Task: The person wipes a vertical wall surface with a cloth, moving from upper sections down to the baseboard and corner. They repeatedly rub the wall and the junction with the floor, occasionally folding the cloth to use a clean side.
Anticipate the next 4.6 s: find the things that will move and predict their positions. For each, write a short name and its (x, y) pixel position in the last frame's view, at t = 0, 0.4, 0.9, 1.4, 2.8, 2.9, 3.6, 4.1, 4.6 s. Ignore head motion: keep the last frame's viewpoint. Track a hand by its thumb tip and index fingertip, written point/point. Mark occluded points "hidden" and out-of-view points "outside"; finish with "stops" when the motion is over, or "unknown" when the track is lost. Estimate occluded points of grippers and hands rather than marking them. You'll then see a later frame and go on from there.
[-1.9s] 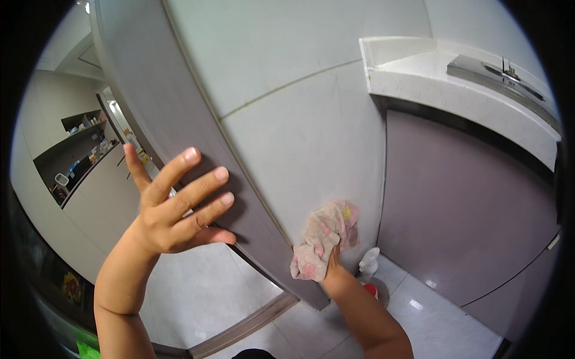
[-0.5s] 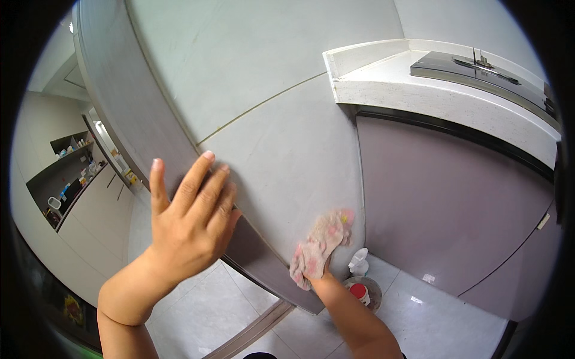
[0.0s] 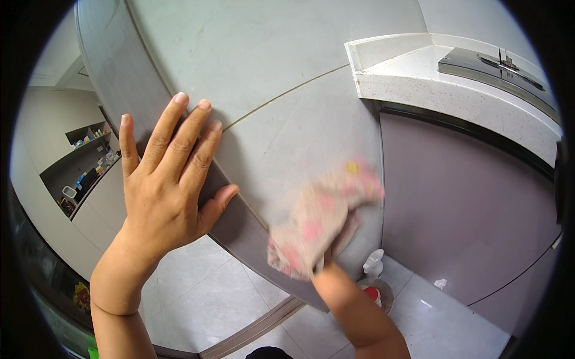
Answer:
beige cloth with pink spots: (319, 215) (324, 185) (323, 205) (326, 195) (342, 145) (338, 146) (320, 122) (329, 97) (330, 82)
right hand: (289, 209)/(303, 196) (279, 204)/(292, 181) (294, 206)/(319, 183) (300, 199)/(324, 179) (322, 140)/(344, 119) (320, 134)/(338, 115) (306, 114)/(311, 100) (321, 78)/(327, 76) (331, 45)/(333, 54)

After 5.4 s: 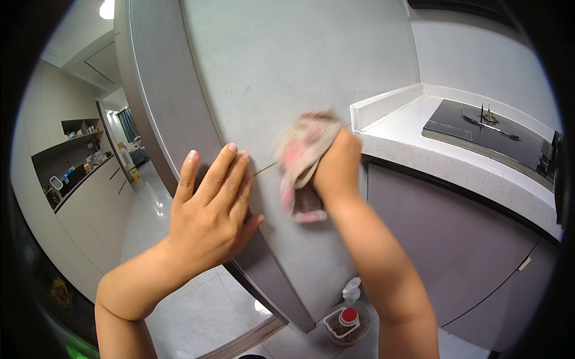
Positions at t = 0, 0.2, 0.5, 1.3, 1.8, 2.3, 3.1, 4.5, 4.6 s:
beige cloth with pink spots: (304, 154) (304, 156) (301, 150) (292, 149) (337, 95) (323, 53) (281, 91) (266, 95) (270, 88)
left hand: (251, 217)/(246, 175) (250, 217)/(246, 177) (251, 215)/(246, 176) (251, 190)/(248, 173) (256, 190)/(252, 174) (259, 188)/(257, 169) (254, 192)/(249, 182) (254, 198)/(244, 195) (255, 198)/(246, 194)
right hand: (306, 131)/(308, 125) (298, 145)/(300, 135) (298, 133)/(297, 126) (289, 134)/(295, 115) (329, 68)/(340, 68) (313, 27)/(318, 35) (274, 88)/(274, 69) (263, 92)/(260, 85) (266, 80)/(262, 71)

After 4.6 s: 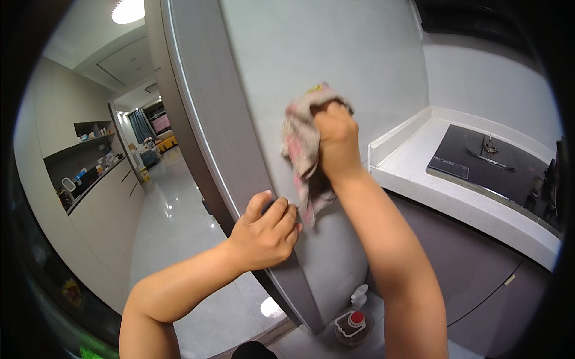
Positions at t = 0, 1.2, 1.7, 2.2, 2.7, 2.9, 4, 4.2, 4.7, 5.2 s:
beige cloth with pink spots: (305, 139) (334, 221) (342, 187) (346, 190) (345, 175) (344, 176) (340, 174) (329, 186) (334, 187) (338, 187)
left hand: (292, 226)/(286, 225) (279, 170)/(280, 169) (293, 214)/(299, 208) (298, 234)/(302, 226) (298, 242)/(305, 227) (301, 245)/(306, 228) (293, 235)/(290, 231) (293, 234)/(292, 229) stops
right hand: (302, 132)/(299, 124) (333, 203)/(337, 193) (342, 174)/(352, 161) (342, 175)/(353, 163) (341, 159)/(353, 148) (343, 160)/(350, 152) (337, 159)/(346, 147) (324, 180)/(331, 167) (322, 186)/(331, 163) (328, 179)/(337, 163)

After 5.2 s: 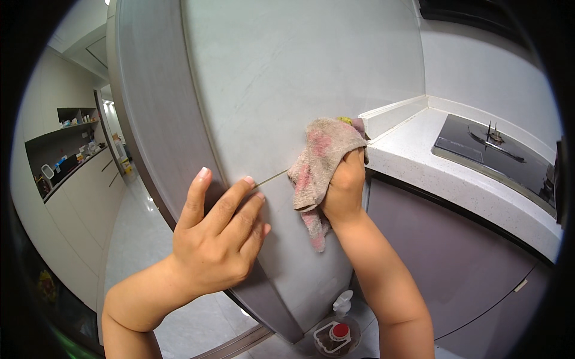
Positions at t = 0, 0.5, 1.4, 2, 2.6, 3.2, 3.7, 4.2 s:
beige cloth with pink spots: (319, 163) (321, 161) (317, 177) (316, 156) (334, 92) (309, 280) (323, 260) (357, 278)
left hand: (260, 226)/(252, 223) (262, 227)/(253, 222) (263, 232)/(252, 222) (255, 243)/(247, 232) (256, 243)/(247, 236) (265, 271)/(259, 264) (295, 324)/(297, 317) (324, 350)/(321, 336)
right hand: (306, 152)/(319, 130) (303, 159)/(314, 132) (292, 187)/(306, 143) (289, 148)/(307, 106) (306, 91)/(324, 65) (297, 274)/(304, 264) (311, 283)/(320, 262) (360, 271)/(363, 259)

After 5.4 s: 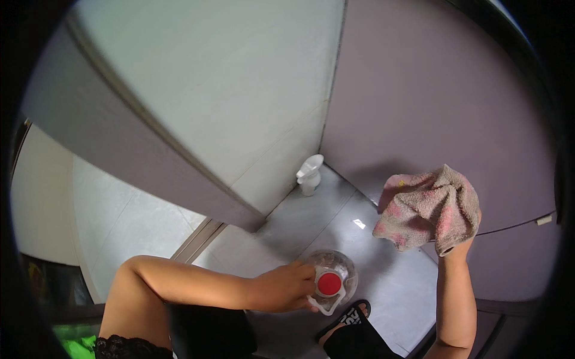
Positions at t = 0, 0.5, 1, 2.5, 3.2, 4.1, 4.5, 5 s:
beige cloth with pink spots: (429, 211) (413, 200) (410, 176) (291, 179) (298, 77) (324, 13) outside (371, 8)
clear oil jug with red cap: (330, 280) (219, 297) (174, 307) (174, 312) stops
left hand: (312, 311)/(305, 297) (198, 346)/(182, 336) (151, 346)/(140, 345) (218, 185)/(212, 130) (199, 138)/(157, 67) (224, 128)/(237, 72) (233, 127)/(237, 82) (239, 120)/(237, 80)
right hand: (439, 203)/(446, 181) (419, 191)/(420, 168) (414, 160)/(403, 146) (244, 154)/(265, 131) (265, 56)/(286, 35) (287, 5)/outside outside outside

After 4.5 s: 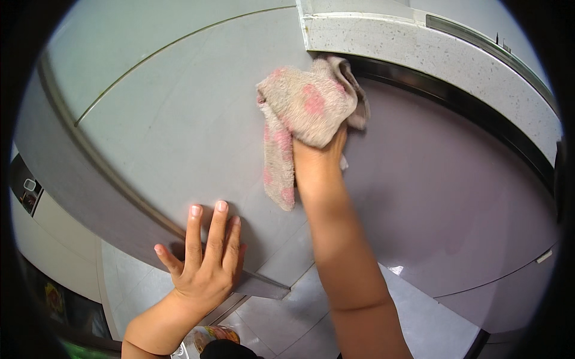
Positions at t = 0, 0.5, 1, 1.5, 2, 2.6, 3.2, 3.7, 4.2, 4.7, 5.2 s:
beige cloth with pink spots: (305, 112) (318, 124) (443, 143) (355, 104) (348, 123) (314, 98) (309, 122) (269, 91) (270, 99) (270, 100) (272, 92)
right hand: (270, 97)/(291, 78) (296, 92)/(304, 86) (425, 126)/(470, 92) (343, 93)/(362, 66) (338, 111)/(335, 80) (313, 97)/(316, 81) (315, 113)/(324, 103) (240, 85)/(275, 35) (242, 90)/(269, 57) (258, 74)/(268, 40) (291, 44)/(283, 34)

